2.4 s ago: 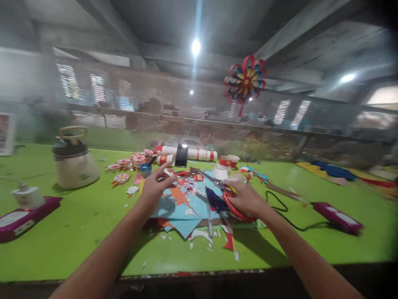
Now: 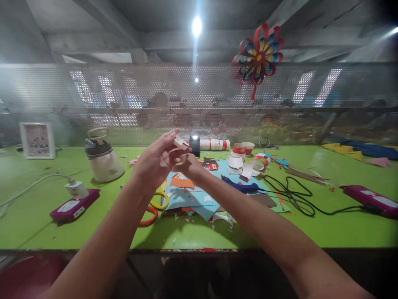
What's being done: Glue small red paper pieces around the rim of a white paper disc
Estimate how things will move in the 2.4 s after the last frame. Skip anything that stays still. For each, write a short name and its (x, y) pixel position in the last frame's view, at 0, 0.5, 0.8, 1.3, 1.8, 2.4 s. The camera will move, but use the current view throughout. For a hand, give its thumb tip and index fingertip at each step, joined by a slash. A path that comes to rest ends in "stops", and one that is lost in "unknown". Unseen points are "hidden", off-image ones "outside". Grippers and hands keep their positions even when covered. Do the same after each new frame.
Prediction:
white paper disc: (181, 143) (113, 126) (164, 145) (179, 145) (202, 164) (207, 166)
left hand: (174, 136)/(180, 132) (109, 118)/(113, 111) (161, 140)/(158, 136) (176, 141)/(178, 135) (196, 162)/(202, 159) (203, 164)/(209, 158)

